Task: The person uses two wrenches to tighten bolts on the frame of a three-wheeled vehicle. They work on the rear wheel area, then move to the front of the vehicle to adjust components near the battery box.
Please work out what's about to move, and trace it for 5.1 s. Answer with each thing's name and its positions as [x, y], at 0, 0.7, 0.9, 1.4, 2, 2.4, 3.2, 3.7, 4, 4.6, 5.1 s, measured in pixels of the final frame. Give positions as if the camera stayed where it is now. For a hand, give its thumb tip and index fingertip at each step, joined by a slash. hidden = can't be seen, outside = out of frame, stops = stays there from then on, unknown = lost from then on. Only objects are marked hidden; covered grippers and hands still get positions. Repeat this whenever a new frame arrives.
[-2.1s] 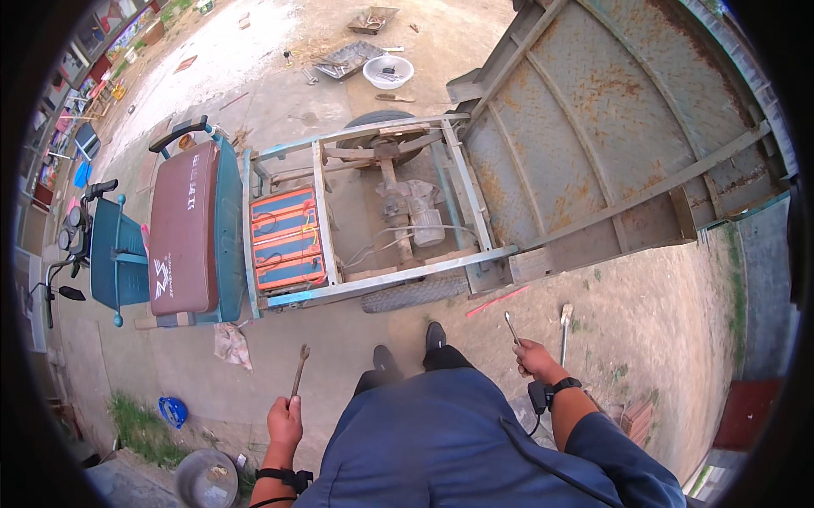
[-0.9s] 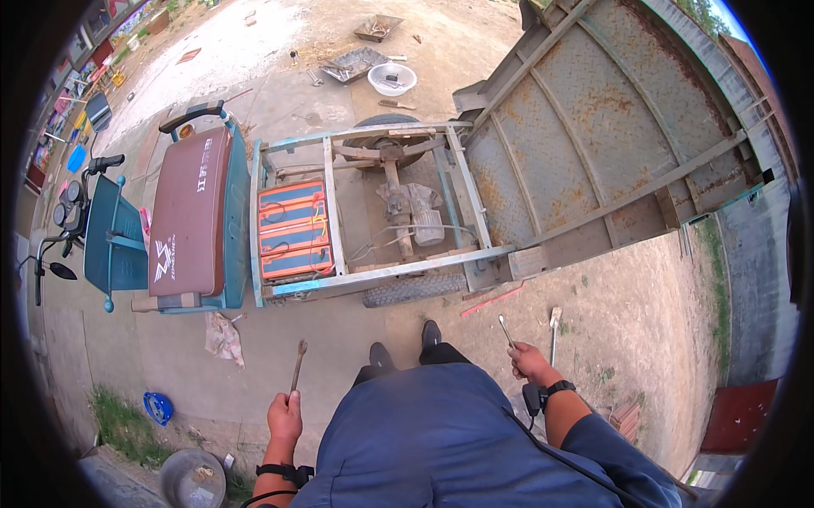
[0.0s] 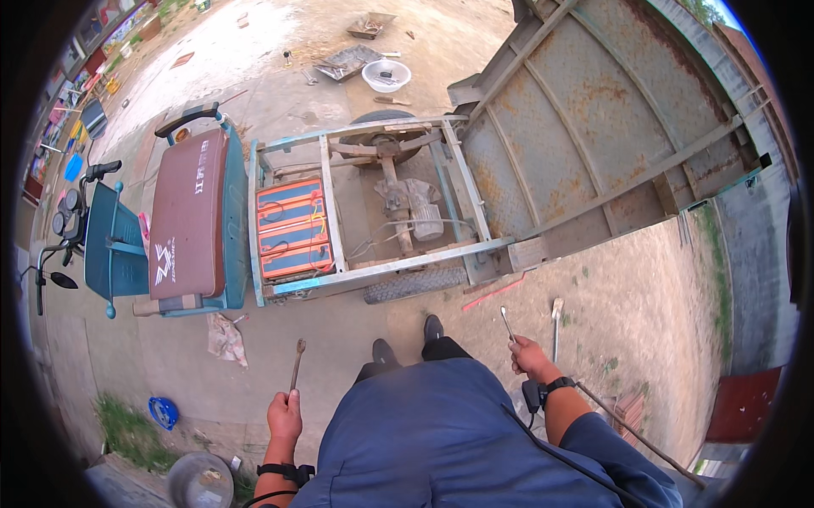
large rusty open-end wrench: [295, 370] [319, 317] [322, 320] [332, 314] [310, 317] [295, 320] [293, 317] [291, 317] [289, 313] [303, 333] [298, 331]
small silver wrench: [510, 330] [490, 291] [492, 295] [503, 311] [481, 315] [479, 313] [475, 303] [480, 315] [484, 323] stops
left hand: [295, 391]/[292, 403] [314, 339]/[306, 353] [318, 338]/[309, 354] [331, 335]/[319, 346] unknown
right hand: [508, 344]/[505, 342] [496, 302]/[486, 300] [496, 304]/[489, 304] [503, 320]/[501, 325] [485, 327]/[483, 329] [480, 335]/[479, 326] [477, 318]/[476, 320] [477, 324]/[476, 328] [482, 336]/[481, 337] stops

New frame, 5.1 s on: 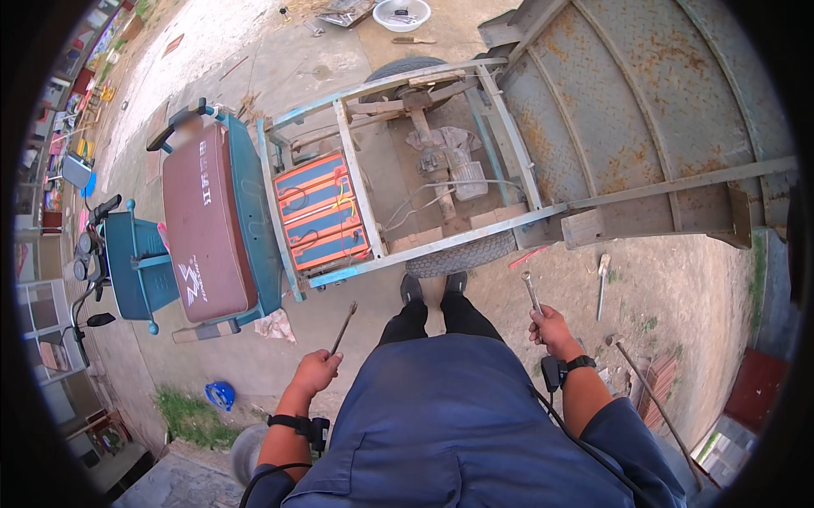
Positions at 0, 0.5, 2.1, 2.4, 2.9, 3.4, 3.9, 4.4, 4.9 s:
large rusty open-end wrench: [341, 333] [342, 328] [347, 343] [341, 349] [339, 345] [337, 338] [370, 313] stops
small silver wrench: [534, 300] [534, 303] [543, 284] [530, 282] [527, 288] [523, 315] [535, 330] [539, 320] [536, 317]
left hand: [340, 354]/[334, 366] [338, 350]/[332, 362] [348, 365]/[344, 376] [342, 370]/[340, 383] [339, 368]/[336, 380] [335, 361]/[328, 371] [363, 332]/[344, 339] [366, 335]/[349, 347] [365, 340]/[349, 352]
right hand: [534, 317]/[533, 315] [529, 320]/[529, 317] [543, 309]/[543, 304] [528, 296]/[527, 298] [524, 304]/[524, 307] [519, 327]/[518, 328] [533, 341]/[530, 342] [535, 330]/[532, 331] [535, 329]/[532, 328]

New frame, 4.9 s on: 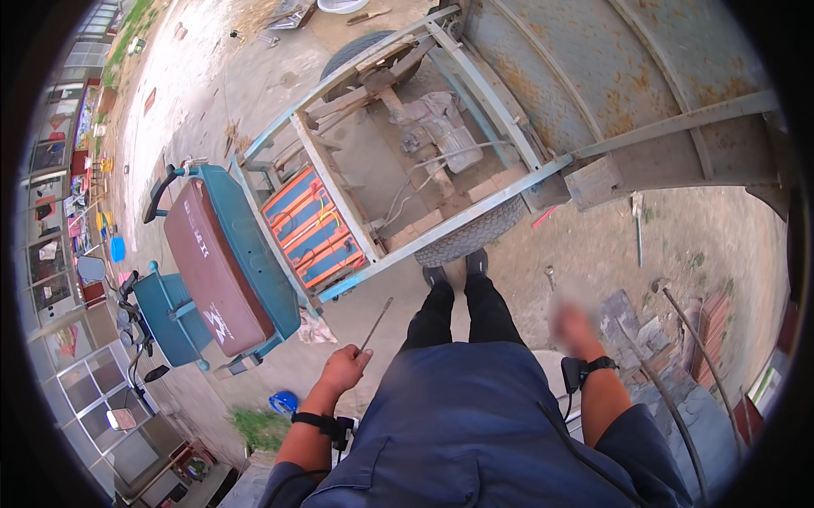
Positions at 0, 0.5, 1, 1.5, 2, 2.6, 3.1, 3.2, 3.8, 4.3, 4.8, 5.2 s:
large rusty open-end wrench: [374, 328] [369, 336] [368, 341] [369, 347] [371, 348] [373, 341] [374, 335] stops
left hand: [370, 352]/[360, 363] [366, 358]/[356, 370] [366, 362]/[356, 374] [368, 367]/[360, 379] [369, 369]/[363, 382] [371, 362]/[361, 376] stops

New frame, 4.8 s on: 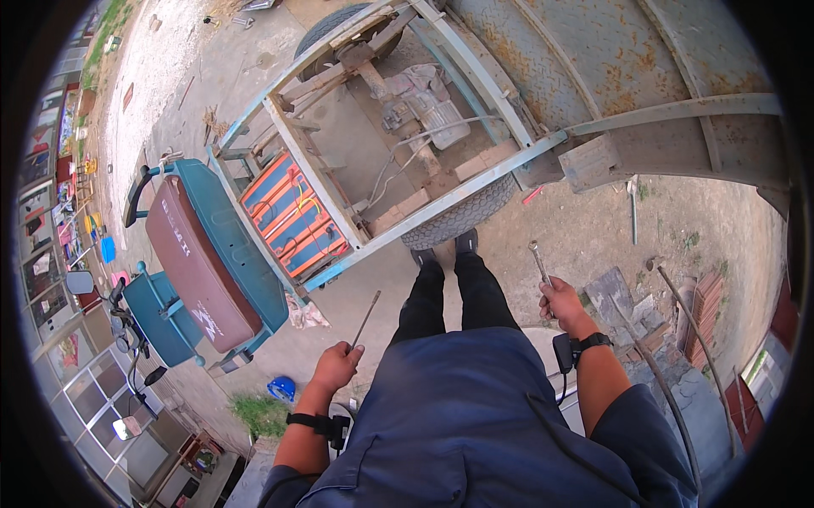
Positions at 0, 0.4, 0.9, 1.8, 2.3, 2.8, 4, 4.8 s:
large rusty open-end wrench: [362, 324] [361, 324] [368, 326] [367, 336] [373, 287] [497, 299] [348, 332] [312, 310]
small silver wrench: [543, 271] [541, 267] [541, 263] [540, 254] [449, 275] [392, 325] [513, 252] [529, 283]
left hand: [361, 346]/[352, 360] [360, 348]/[351, 361] [364, 350]/[357, 363] [367, 358]/[364, 370] [379, 317]/[375, 326] [474, 337]/[470, 341] [352, 354]/[352, 363] [318, 330]/[321, 338]

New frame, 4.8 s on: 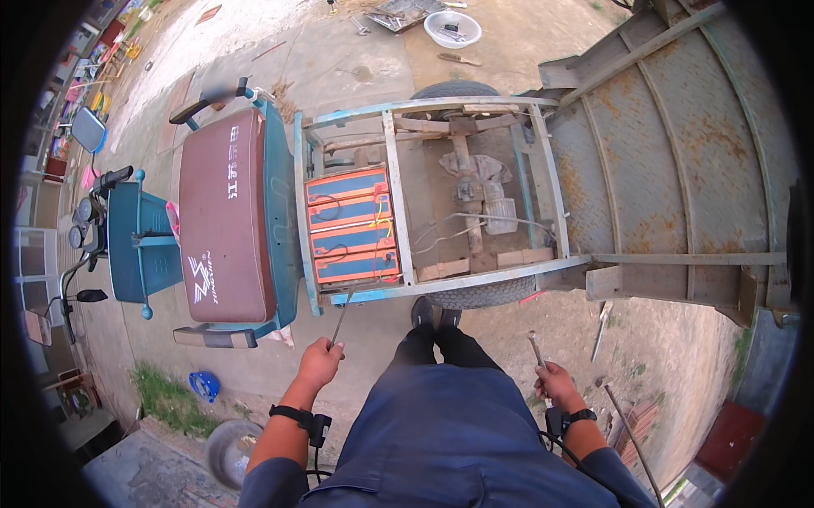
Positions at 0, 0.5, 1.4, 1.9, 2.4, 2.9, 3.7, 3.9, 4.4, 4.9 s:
large rusty open-end wrench: [340, 323] [273, 225] [282, 156] [280, 154] [279, 156] [279, 155] [280, 156] [279, 156] [282, 162] [280, 170]
small silver wrench: [539, 357] [522, 307] [450, 305] [433, 300] [431, 299] [428, 304] [428, 301] [432, 274] [440, 160] [432, 162]
left hand: [339, 344]/[334, 354] [279, 249]/[272, 262] [272, 164]/[264, 158] [272, 162]/[263, 159] [272, 161]/[263, 159] [272, 161]/[263, 157] [272, 162]/[264, 157] [272, 163]/[263, 158] [271, 166]/[263, 160] [269, 169]/[262, 164]
right hand: [537, 368]/[535, 370] [523, 320]/[520, 322] [446, 316]/[448, 321] [429, 309]/[432, 315] [424, 312]/[430, 311] [424, 314]/[429, 316] [424, 312]/[432, 311] [430, 288]/[435, 286] [427, 171]/[433, 174] [422, 168]/[426, 176]

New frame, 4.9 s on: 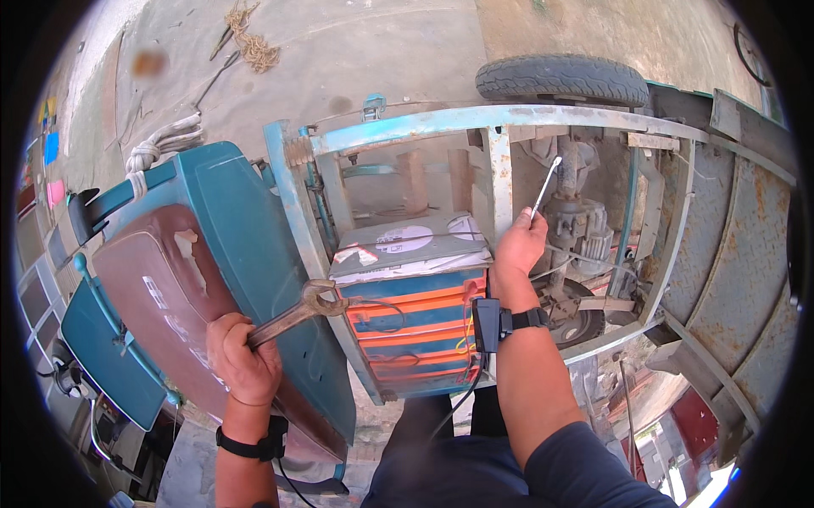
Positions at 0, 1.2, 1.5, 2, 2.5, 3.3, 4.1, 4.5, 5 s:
large rusty open-end wrench: [287, 320] [286, 315] [286, 311] [286, 309] [286, 308] [288, 309] [288, 308] [285, 306] [283, 304]

